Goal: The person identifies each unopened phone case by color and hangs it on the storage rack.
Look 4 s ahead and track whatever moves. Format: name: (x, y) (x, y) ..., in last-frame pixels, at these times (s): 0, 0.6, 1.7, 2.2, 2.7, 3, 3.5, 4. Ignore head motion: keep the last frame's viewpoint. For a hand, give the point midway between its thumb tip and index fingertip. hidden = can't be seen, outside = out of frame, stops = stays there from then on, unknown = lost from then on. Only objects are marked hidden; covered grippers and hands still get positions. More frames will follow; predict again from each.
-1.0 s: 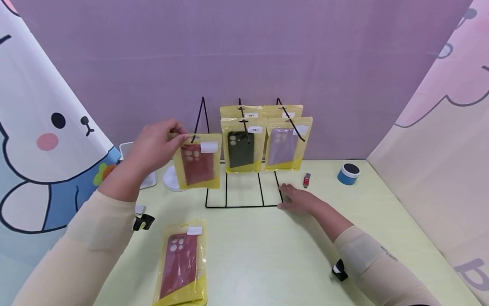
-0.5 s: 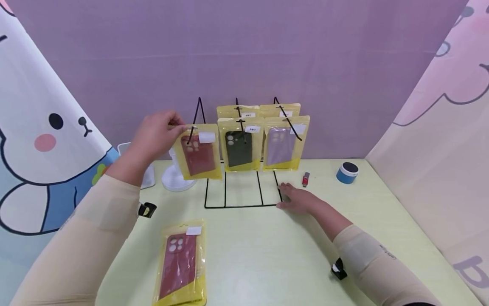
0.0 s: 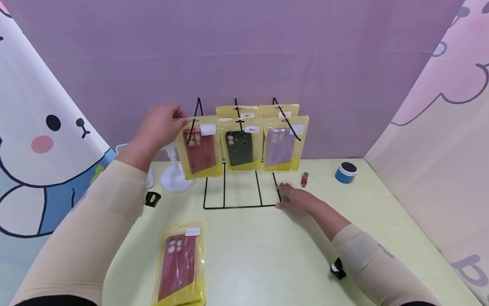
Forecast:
red phone case in yellow package: (200, 148) (204, 137) (197, 136) stops
red phone case in yellow package: (180, 263) (180, 263) (180, 263) (180, 263) (180, 263) (180, 263) (180, 267) (184, 255)
left hand: (185, 121) (187, 115) (170, 106) (178, 180) (176, 229) (174, 233) (171, 234) (171, 215)

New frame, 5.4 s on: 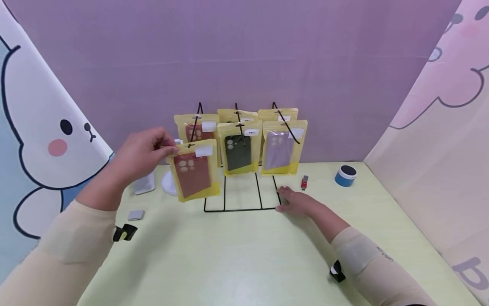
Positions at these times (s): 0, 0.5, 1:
red phone case in yellow package: (194, 171) (197, 162) (200, 157)
left hand: (173, 150) (178, 142) (182, 135)

